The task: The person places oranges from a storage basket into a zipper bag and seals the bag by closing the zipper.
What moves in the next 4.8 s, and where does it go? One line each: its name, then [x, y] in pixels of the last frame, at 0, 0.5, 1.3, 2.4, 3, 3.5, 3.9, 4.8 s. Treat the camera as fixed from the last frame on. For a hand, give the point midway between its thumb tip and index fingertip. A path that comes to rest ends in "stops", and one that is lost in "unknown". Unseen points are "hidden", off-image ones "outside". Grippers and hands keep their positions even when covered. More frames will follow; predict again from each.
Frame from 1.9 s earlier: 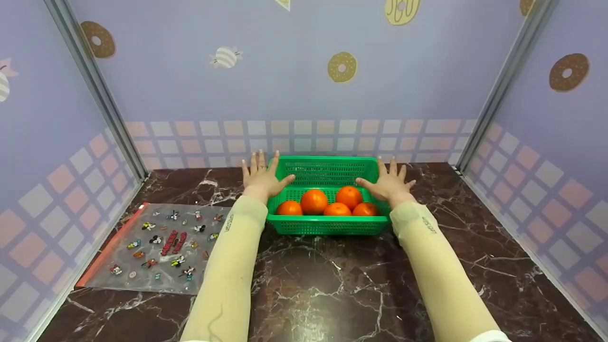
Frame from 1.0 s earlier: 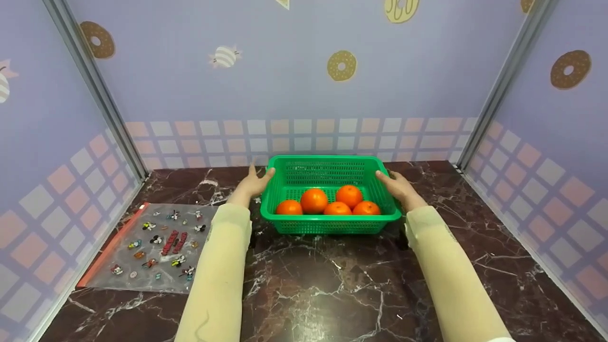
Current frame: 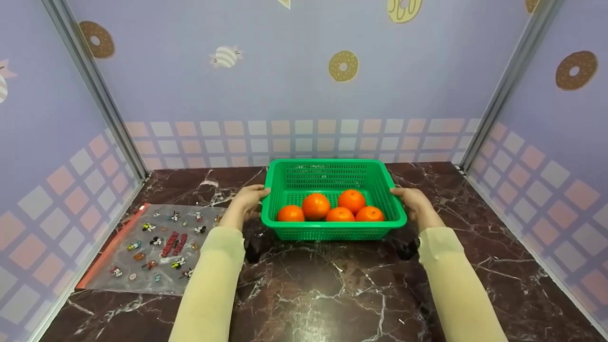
green plastic basket: [333, 199] [334, 208] [335, 219] stops
clear zipper bag with cartoon print: [163, 246] [163, 246] [163, 246] [163, 246] [164, 245] [168, 242] [186, 238] [188, 243]
left hand: [267, 184] [264, 193] [265, 207] [198, 206] [190, 228] [192, 232] [204, 236] [197, 224]
right hand: [386, 188] [388, 196] [395, 206] stops

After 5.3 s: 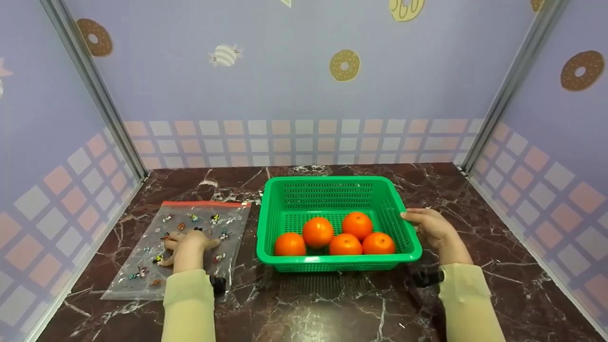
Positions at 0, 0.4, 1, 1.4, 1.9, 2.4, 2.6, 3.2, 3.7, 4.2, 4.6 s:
clear zipper bag with cartoon print: [185, 245] [181, 245] [180, 249] [181, 248] [178, 251] [174, 251] [174, 252] [174, 252] [174, 251] [175, 250] [185, 238]
left hand: [199, 232] [201, 240] [196, 242] [202, 226] [205, 234] [202, 237] [207, 229] [233, 234] [231, 236] [223, 228] [222, 206]

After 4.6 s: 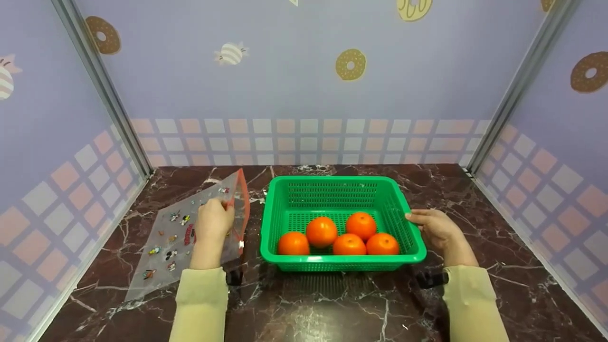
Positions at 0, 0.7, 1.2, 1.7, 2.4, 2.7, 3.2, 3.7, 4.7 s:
clear zipper bag with cartoon print: [190, 236] [218, 227] [230, 227] [235, 228] [247, 231] stops
left hand: [226, 204] [246, 194] [254, 197] [249, 198] [246, 193] stops
right hand: [404, 209] [404, 196] [309, 217] [276, 222] [294, 225] [291, 217] [282, 228] [277, 238] [280, 236]

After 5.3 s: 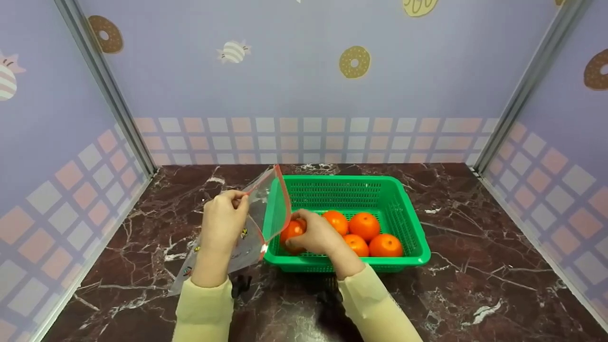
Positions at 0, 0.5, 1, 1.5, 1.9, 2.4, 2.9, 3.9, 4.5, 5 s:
orange: [294, 233] [307, 220] [309, 205] [286, 208] [274, 218] [263, 219] [245, 225] [245, 225] hidden hidden
left hand: [244, 193] [245, 193] [247, 194] [252, 196] [252, 196] [245, 193] [231, 187] stops
right hand: [286, 226] [298, 209] [302, 194] [279, 202] [271, 208] [287, 207] [282, 208] [291, 209] [327, 224] [333, 236]

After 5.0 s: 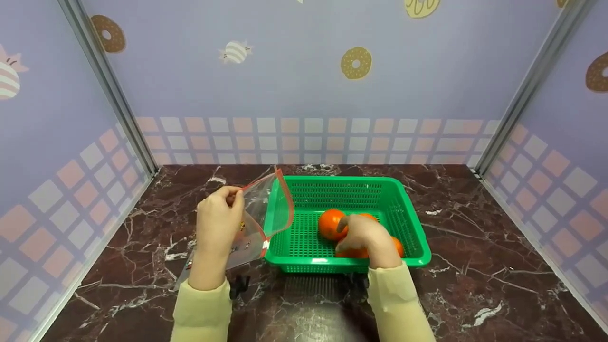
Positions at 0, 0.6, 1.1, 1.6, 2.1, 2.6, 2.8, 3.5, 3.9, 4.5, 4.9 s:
orange: [351, 251] [347, 249] [347, 246] [340, 239] [324, 219] [297, 209] [287, 211] [265, 222] [259, 224] hidden hidden
right hand: [334, 237] [338, 243] [337, 239] [330, 230] [317, 208] [295, 200] [285, 202] [265, 214] [266, 214] [272, 211] [277, 209]

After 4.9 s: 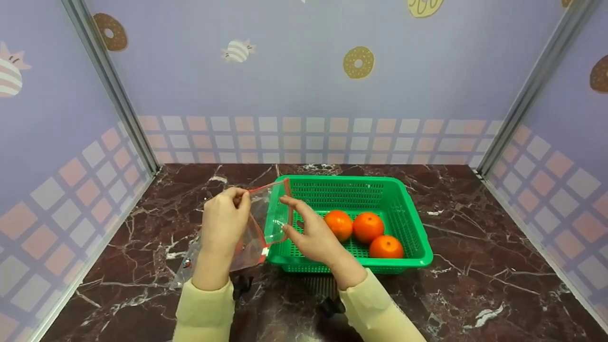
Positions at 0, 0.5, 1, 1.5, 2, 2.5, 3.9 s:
right hand: [278, 208] [288, 207] [302, 212] [331, 223] [362, 234] [368, 244] [371, 231]

